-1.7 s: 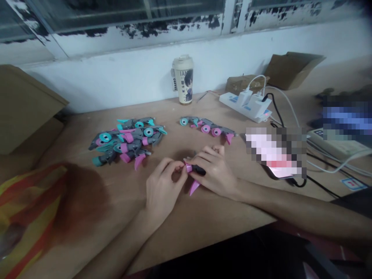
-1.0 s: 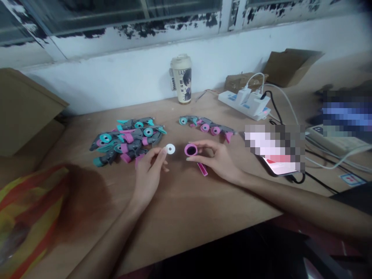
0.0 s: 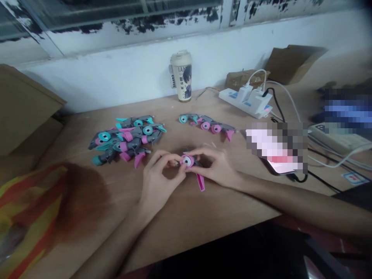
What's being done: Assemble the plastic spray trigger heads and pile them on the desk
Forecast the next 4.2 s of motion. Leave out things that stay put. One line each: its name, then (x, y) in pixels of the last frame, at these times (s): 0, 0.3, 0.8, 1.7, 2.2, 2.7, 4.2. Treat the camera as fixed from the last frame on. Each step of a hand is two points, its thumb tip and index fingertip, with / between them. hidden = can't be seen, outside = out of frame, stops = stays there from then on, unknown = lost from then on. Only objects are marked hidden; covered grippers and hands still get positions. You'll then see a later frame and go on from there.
pink and grey spray trigger head: (194, 165) (193, 166) (192, 164) (132, 117) (136, 127) stops
teal and grey spray trigger head: (189, 119) (189, 119) (189, 119) (189, 119) (189, 119) (184, 118) (203, 179)
left hand: (182, 166)/(183, 162) (183, 166)/(183, 165) (179, 161)/(185, 166) (175, 162)/(176, 167) (177, 164)/(178, 169) (179, 165)/(179, 169) (195, 176)/(192, 171)
right hand: (187, 170)/(186, 158) (187, 170)/(184, 161) (185, 171)/(185, 158) (123, 120)/(132, 117) (170, 113)/(173, 113) (185, 123)/(178, 120) (192, 188)/(188, 173)

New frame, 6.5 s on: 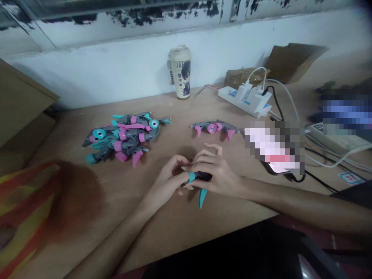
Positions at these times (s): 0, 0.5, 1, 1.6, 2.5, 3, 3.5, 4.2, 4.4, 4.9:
teal and grey spray trigger head: (199, 179) (198, 173) (203, 163) (201, 160) (200, 169) (201, 169) (202, 171) (201, 172) (200, 170) (200, 167)
small white round gasket: hidden hidden (173, 157) (182, 156) (191, 166) (191, 168) hidden hidden hidden (192, 166)
left hand: (193, 175)/(191, 167) (186, 171)/(186, 172) (171, 162)/(172, 164) (176, 157)/(179, 162) (187, 170)/(188, 168) (187, 172)/(189, 170) (187, 173)/(187, 173) (186, 174)/(186, 174) (187, 171)/(187, 170) (184, 169)/(188, 169)
right hand: (188, 185)/(188, 176) (192, 171)/(186, 165) (195, 167)/(194, 157) (193, 167)/(194, 151) (191, 174)/(190, 162) (191, 174)/(190, 164) (191, 175)/(190, 167) (190, 179)/(189, 167) (189, 177)/(188, 165) (190, 178)/(189, 161)

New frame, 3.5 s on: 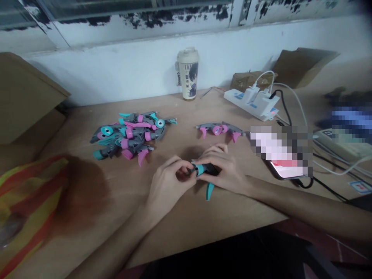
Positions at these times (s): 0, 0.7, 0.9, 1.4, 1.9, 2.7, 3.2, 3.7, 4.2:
teal and grey spray trigger head: (206, 172) (205, 173) (204, 170) (204, 168) (204, 168) (149, 111) (148, 117) stops
left hand: (192, 173)/(192, 172) (191, 174)/(191, 173) (192, 171)/(193, 169) (190, 168)/(193, 169) (182, 165)/(187, 164) (178, 166)/(182, 165) (180, 166)/(182, 164) (184, 165)/(186, 163) (206, 140)/(200, 129)
right hand: (196, 175)/(195, 166) (195, 178)/(194, 166) (194, 176)/(194, 164) (195, 178)/(195, 161) (197, 178)/(195, 160) (133, 115)/(141, 108) (143, 119)/(149, 113) (250, 123)/(244, 112) (215, 137)/(211, 122)

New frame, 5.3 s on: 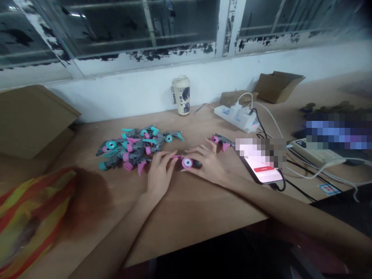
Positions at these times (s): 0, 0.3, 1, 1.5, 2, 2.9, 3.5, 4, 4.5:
left hand: (175, 159)/(177, 154) (185, 168)/(186, 162) (189, 171)/(189, 164) (187, 168)/(187, 160) (190, 173)/(190, 167) (188, 171)/(188, 164) (185, 168)/(184, 166) (188, 172)/(190, 164) (187, 168)/(189, 165)
right hand: (185, 168)/(184, 159) (189, 165)/(185, 158) (185, 175)/(184, 168) (183, 171)/(185, 164) (183, 177)/(184, 171) (184, 174)/(185, 169) (187, 169)/(188, 162) (188, 170)/(190, 165) (185, 170)/(190, 165)

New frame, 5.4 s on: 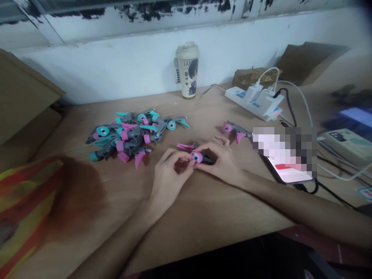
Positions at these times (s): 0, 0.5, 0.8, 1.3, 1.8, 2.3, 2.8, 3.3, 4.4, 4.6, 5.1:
pink and grey spray trigger head: (199, 157) (199, 162) (199, 161) (198, 160) (198, 162) (198, 164) (195, 164) (195, 162) (199, 156) stops
left hand: (191, 162)/(192, 160) (192, 168)/(192, 161) (190, 167)/(192, 163) (189, 166)/(191, 160) (199, 166)/(197, 161) (196, 167)/(196, 164) (193, 167)/(196, 163) (194, 166)/(194, 160) (190, 161)/(194, 156) (190, 160)/(192, 157) (194, 160)/(194, 160)
right hand: (193, 164)/(197, 155) (191, 171)/(194, 168) (192, 169)/(195, 168) (193, 168)/(194, 163) (189, 172)/(198, 166) (190, 170)/(199, 168) (189, 172)/(197, 168) (190, 169)/(195, 167) (193, 162)/(195, 156) (191, 163)/(195, 157) (191, 163)/(196, 159)

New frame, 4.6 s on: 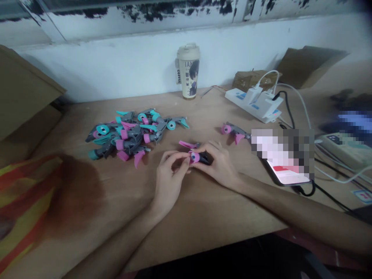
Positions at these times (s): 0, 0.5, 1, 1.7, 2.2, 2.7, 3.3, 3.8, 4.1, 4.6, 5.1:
left hand: (189, 160)/(191, 157) (193, 160)/(193, 160) (187, 158)/(190, 159) (191, 163)/(196, 162) (188, 165)/(189, 163) (188, 166)/(189, 166) (190, 161)/(191, 166) (195, 166)/(197, 162) (195, 166)/(200, 162) (188, 163)/(191, 163) (192, 166)/(194, 166)
right hand: (190, 163)/(194, 157) (190, 163)/(195, 159) (191, 163)/(196, 154) (191, 166)/(195, 154) (192, 167)/(193, 159) (191, 166)/(192, 162) (190, 166)/(191, 159) (195, 163)/(197, 153) (195, 164)/(198, 153) (192, 168)/(196, 156) (192, 172)/(194, 164)

